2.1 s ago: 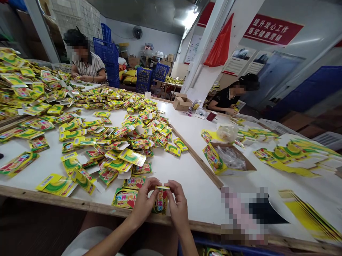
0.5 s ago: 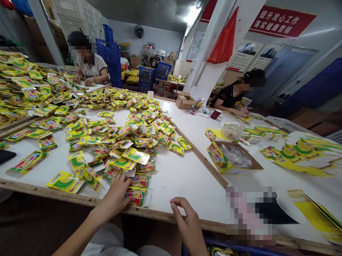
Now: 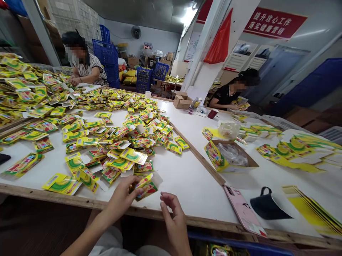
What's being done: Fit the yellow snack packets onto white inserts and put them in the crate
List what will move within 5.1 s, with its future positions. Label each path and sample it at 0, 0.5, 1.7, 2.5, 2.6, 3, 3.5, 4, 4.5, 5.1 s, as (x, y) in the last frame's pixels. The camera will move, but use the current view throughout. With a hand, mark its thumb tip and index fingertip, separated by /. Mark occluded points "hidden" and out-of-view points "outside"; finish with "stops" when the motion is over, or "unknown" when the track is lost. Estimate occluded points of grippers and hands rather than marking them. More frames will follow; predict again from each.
yellow snack packet: (146, 186) (163, 196) (161, 198) (162, 196) (162, 196) (161, 196) hidden hidden hidden hidden
yellow snack packet: (136, 181) (136, 181) (136, 181) (136, 181) (136, 181) (136, 181) (141, 186) (161, 195) (156, 195) (157, 196)
left hand: (143, 189)/(144, 186) (160, 192)/(159, 178) (162, 189)/(164, 188) (161, 184)/(164, 186) (161, 184)/(164, 186) (160, 191)/(164, 189) (143, 194)/(150, 179) (159, 194)/(157, 178) (156, 185)/(158, 177) (159, 181)/(160, 181)
right hand: (163, 201)/(163, 197) (171, 190)/(170, 186) (166, 191)/(164, 188) (167, 182)/(165, 186) (167, 182)/(165, 186) (166, 194)/(164, 189) (197, 218)/(196, 219) (168, 188)/(169, 185) (165, 183)/(164, 179) (163, 181)/(162, 182)

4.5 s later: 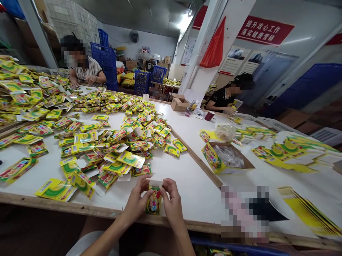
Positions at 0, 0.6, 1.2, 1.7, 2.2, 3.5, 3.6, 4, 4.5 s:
yellow snack packet: (153, 199) (154, 200) (199, 225) hidden hidden hidden hidden hidden hidden
yellow snack packet: (142, 170) (142, 170) (142, 170) (144, 173) (159, 200) (152, 202) stops
left hand: (153, 189)/(155, 180) (157, 184)/(158, 185) (152, 180)/(155, 170) (145, 181)/(151, 167) (159, 194)/(157, 182) (154, 189)/(157, 188) (155, 188)/(157, 188) (157, 185)/(158, 189) (154, 189)/(158, 190)
right hand: (162, 187)/(161, 182) (160, 184)/(159, 186) (201, 208)/(198, 208) (183, 216)/(180, 220) (165, 192)/(165, 187) (160, 191)/(158, 189) (160, 190)/(158, 189) (161, 187)/(158, 189) (163, 190)/(159, 189)

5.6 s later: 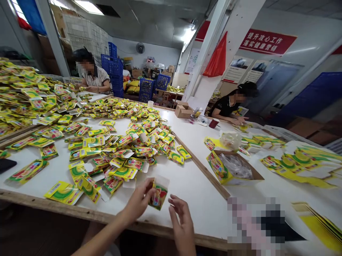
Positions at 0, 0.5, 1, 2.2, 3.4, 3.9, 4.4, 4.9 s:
yellow snack packet: (158, 195) (156, 208) (156, 208) hidden hidden hidden hidden hidden
yellow snack packet: (123, 172) (123, 172) (123, 172) (128, 177) (157, 205) (160, 208) hidden hidden
yellow snack packet: (135, 164) (135, 164) (135, 164) (135, 164) (135, 164) (135, 164) (133, 164) (161, 204)
left hand: (155, 187)/(158, 181) (157, 198)/(157, 195) (158, 193)/(159, 195) (131, 177)/(131, 168) (160, 190)/(160, 190) (156, 195)/(160, 191) (139, 169)/(144, 165) (159, 203)/(162, 189)
right hand: (172, 207)/(172, 203) (163, 198)/(160, 196) (162, 196)/(161, 194) (199, 222)/(198, 218) (163, 190)/(162, 191) (169, 198)/(167, 198) unknown

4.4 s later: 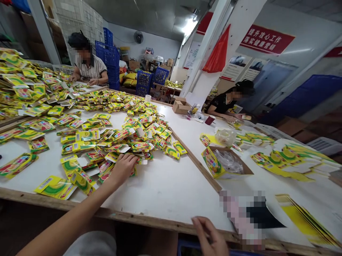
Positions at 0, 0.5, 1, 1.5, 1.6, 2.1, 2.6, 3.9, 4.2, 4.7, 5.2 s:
yellow snack packet: (130, 159) (158, 199) (156, 203) (156, 202) (156, 201) (161, 205) hidden hidden hidden hidden hidden
yellow snack packet: (133, 171) (133, 171) (133, 171) (133, 171) (133, 171) (133, 171) (139, 169) (157, 205) (157, 202) (166, 209) hidden
yellow snack packet: hidden (132, 159) (132, 159) (132, 159) (132, 159) (132, 159) (132, 159) (132, 159) (132, 159) (132, 159) (141, 168)
left hand: (136, 164)/(141, 160) (155, 198)/(159, 184) (156, 191)/(160, 188) (158, 188)/(159, 187) (158, 187)/(159, 187) (150, 192)/(157, 189) (144, 173)/(146, 176) (155, 193)/(159, 192) (157, 187)/(159, 189) (153, 191)/(157, 190) (143, 172)/(148, 171)

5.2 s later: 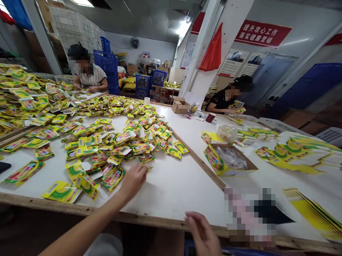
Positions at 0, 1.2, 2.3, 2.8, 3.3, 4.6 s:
yellow snack packet: (141, 169) (151, 200) (149, 197) (171, 208) hidden hidden
yellow snack packet: (141, 149) (141, 149) (141, 149) (141, 149) (139, 150) (153, 202)
left hand: (145, 174)/(150, 172) (150, 191)/(153, 185) (153, 185)/(154, 187) (153, 185)/(156, 181) (146, 156)/(146, 149) (156, 193)/(158, 191)
right hand: (189, 220)/(187, 216) (159, 189)/(157, 187) (157, 185)/(156, 189) (184, 202)/(181, 201) (180, 215)/(179, 220) (161, 193)/(158, 190)

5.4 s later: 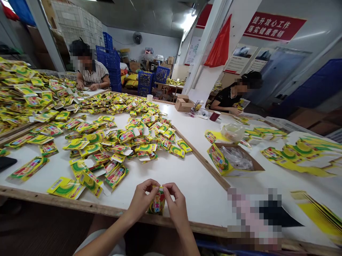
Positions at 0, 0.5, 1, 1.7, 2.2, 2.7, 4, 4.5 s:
yellow snack packet: (157, 200) (195, 226) hidden hidden hidden hidden hidden hidden
yellow snack packet: (146, 149) (146, 149) (147, 147) (152, 199) (152, 198) (152, 198) (151, 199) (174, 205)
left hand: (160, 186)/(161, 188) (152, 172)/(156, 166) (150, 147)/(152, 145) (152, 190)/(156, 189) (152, 188)/(153, 183) (152, 187)/(153, 183) (154, 190)/(156, 188) (153, 189)/(153, 174)
right hand: (164, 187)/(162, 189) (199, 214)/(196, 211) (184, 217)/(180, 216) (160, 192)/(157, 188) (161, 191)/(159, 185) (159, 188)/(158, 194) (157, 190)/(156, 189) (183, 196)/(181, 195)

